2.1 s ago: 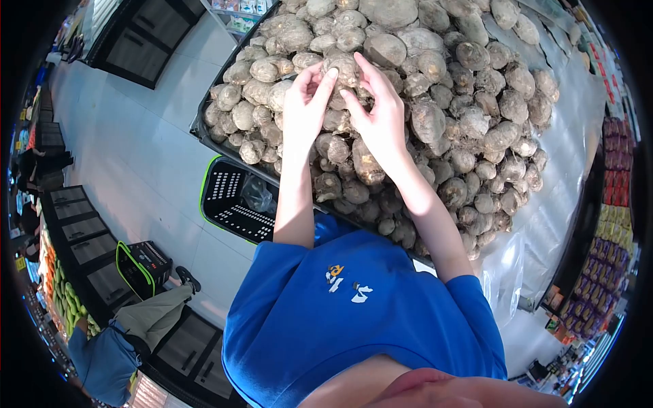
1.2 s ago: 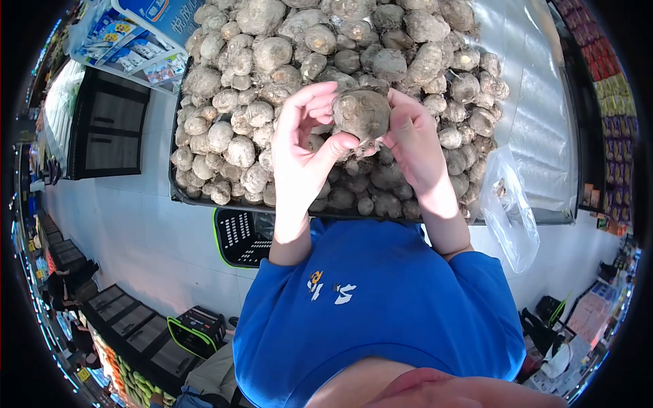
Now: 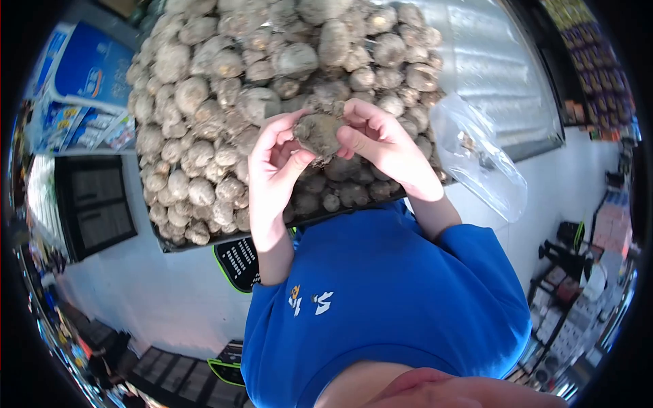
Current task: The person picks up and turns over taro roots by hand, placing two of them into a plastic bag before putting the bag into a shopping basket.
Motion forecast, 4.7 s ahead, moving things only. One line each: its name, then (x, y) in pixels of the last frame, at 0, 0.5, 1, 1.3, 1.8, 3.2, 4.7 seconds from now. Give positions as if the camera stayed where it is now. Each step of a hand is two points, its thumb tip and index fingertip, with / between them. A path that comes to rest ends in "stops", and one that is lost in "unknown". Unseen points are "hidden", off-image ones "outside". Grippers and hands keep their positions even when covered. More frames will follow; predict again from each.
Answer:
small round taro root: (320, 133) (503, 163) (482, 144) (484, 147) (480, 163) hidden hidden
clear plastic bag: (477, 155) (477, 155) (474, 140) (473, 143) (470, 149) stops
left hand: (316, 154)/(300, 111) (490, 174)/(509, 150) (474, 141)/(486, 127) (474, 143)/(489, 125) (464, 152)/(493, 132) (259, 176)/(256, 183) (202, 176)/(183, 166)
right hand: (335, 133)/(333, 126) (494, 179)/(513, 154) (477, 153)/(489, 137) (476, 155)/(490, 141) (483, 153)/(490, 157) (404, 131)/(403, 106) (210, 167)/(187, 151)

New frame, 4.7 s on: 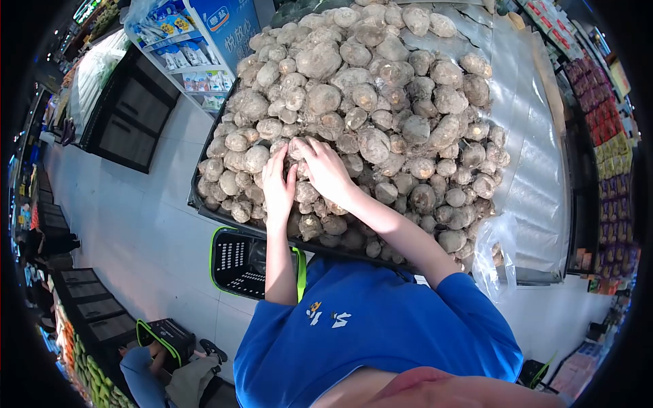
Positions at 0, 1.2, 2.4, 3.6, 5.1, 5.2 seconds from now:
knobbly taro root: (298, 149) (362, 161) (431, 184) (414, 176) (408, 179) (407, 181)
left hand: (295, 166)/(286, 146) (355, 185)/(335, 149) (414, 197)/(406, 165) (400, 188)/(396, 163) (399, 194)/(387, 169) (400, 197)/(386, 168)
right hand: (307, 164)/(299, 138) (371, 175)/(376, 138) (430, 204)/(454, 165) (424, 195)/(436, 165) (406, 199)/(423, 160) (404, 199)/(421, 162)

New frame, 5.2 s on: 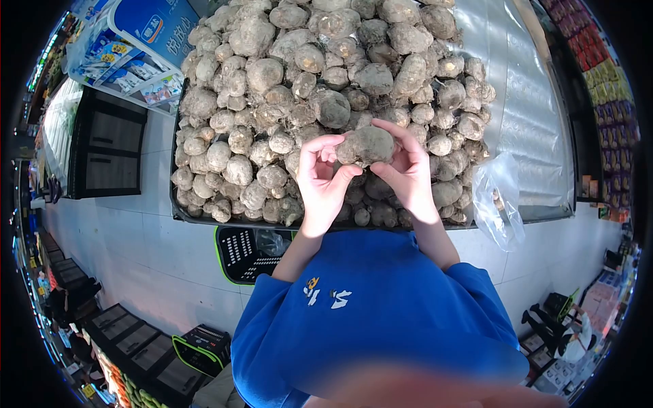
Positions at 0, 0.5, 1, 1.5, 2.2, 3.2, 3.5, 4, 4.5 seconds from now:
knobbly taro root: (366, 147) (369, 153) (368, 160) (368, 160) (365, 150) (364, 150) (363, 150) (390, 135) (391, 120)
left hand: (361, 168)/(336, 137) (356, 161)/(345, 138) (355, 152)/(354, 134) (366, 161)/(360, 139) (348, 151)/(348, 134) (370, 170)/(345, 136) (366, 163)/(353, 138) (377, 168)/(373, 142) (374, 169)/(373, 144)
right hand: (368, 168)/(379, 120) (385, 146)/(377, 144) (386, 142)/(368, 153) (385, 147)/(368, 150) (369, 165)/(368, 138) (370, 167)/(369, 130) (366, 169)/(367, 132) (399, 152)/(401, 122) (398, 139)/(409, 112)

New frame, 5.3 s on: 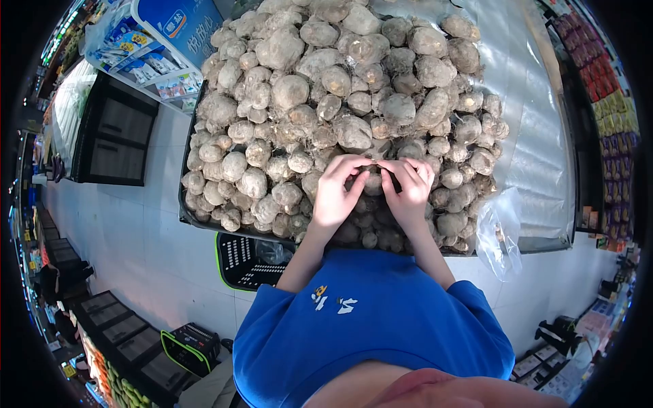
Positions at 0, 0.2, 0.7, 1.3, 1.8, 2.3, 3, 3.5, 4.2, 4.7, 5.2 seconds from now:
large round taro root: (290, 92) (290, 92) (286, 90) (313, 95) (390, 151) (390, 141) (375, 160) (369, 160) (376, 160) (397, 156) (407, 176)
left hand: (364, 173)/(365, 160) (313, 125)/(300, 109) (291, 103)/(267, 83) (287, 116)/(246, 86) (383, 195)/(344, 124) (385, 179)/(357, 127) (384, 195)/(350, 128) (388, 190)/(341, 135) (394, 180)/(351, 145) (389, 176)/(374, 137) (398, 209)/(379, 150)
right hand: (387, 172)/(386, 164) (385, 172)/(384, 161) (295, 105)/(291, 72) (310, 130)/(323, 74) (393, 198)/(393, 118) (411, 178)/(380, 125) (389, 182)/(414, 128) (396, 171)/(417, 126) (391, 173)/(386, 127) (404, 174)/(408, 127) (414, 211)/(427, 143)

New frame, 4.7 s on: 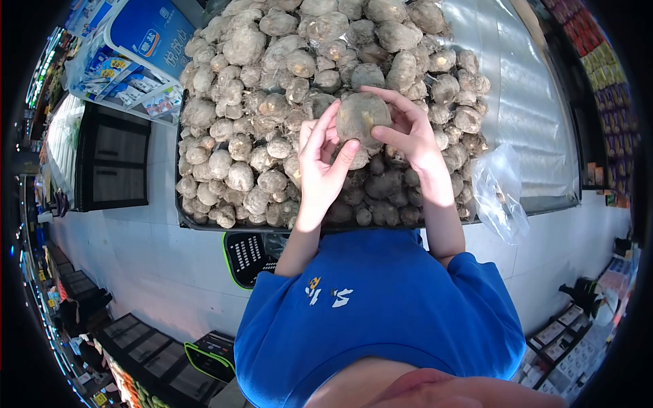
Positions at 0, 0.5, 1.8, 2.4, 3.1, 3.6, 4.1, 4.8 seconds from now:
large round taro root: (362, 120) (374, 137) (514, 189) (505, 186) (494, 190) hidden hidden hidden
clear plastic bag: (500, 193) (500, 193) (499, 188) (492, 185) (491, 188) (516, 187) (519, 179) (518, 185)
left hand: (357, 142)/(335, 106) (370, 173)/(339, 116) (495, 185)/(518, 170) (493, 185)/(511, 164) (483, 197)/(508, 181) (532, 164)/(539, 171) (475, 168)/(486, 145) (373, 134)/(373, 119)
right hand: (371, 136)/(368, 89) (386, 172)/(386, 100) (506, 190)/(519, 182) (503, 186)/(516, 175) (494, 195)/(506, 182) (537, 208)/(537, 201) (543, 189)/(545, 177) (430, 117)/(433, 96)

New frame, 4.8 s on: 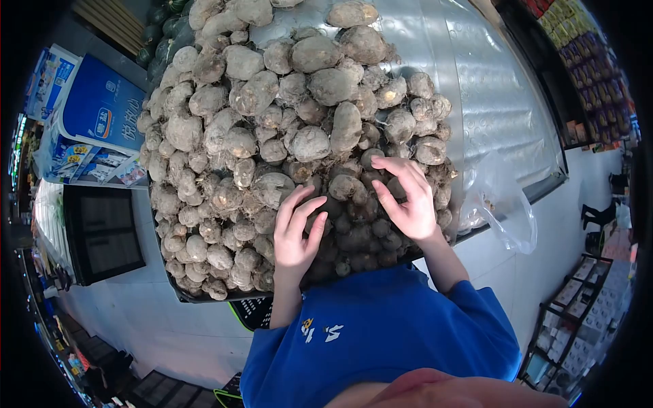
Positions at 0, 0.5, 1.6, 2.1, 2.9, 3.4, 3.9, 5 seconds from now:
large oblong taro root: (333, 86) (333, 86) (254, 99) (264, 89) (325, 189) (332, 204) (335, 214) (348, 234)
left hand: (324, 215)/(321, 201) (316, 201)/(312, 186) (241, 149)/(215, 129) (246, 152)/(209, 125) (328, 243)/(275, 220) (323, 260)/(268, 226) (325, 270)/(272, 239) (343, 266)/(303, 265)
right hand: (381, 185)/(379, 162) (374, 163)/(371, 141) (261, 122)/(242, 94) (245, 103)/(251, 83) (352, 218)/(344, 156) (354, 236)/(361, 169) (360, 250)/(359, 182) (350, 278)/(366, 210)

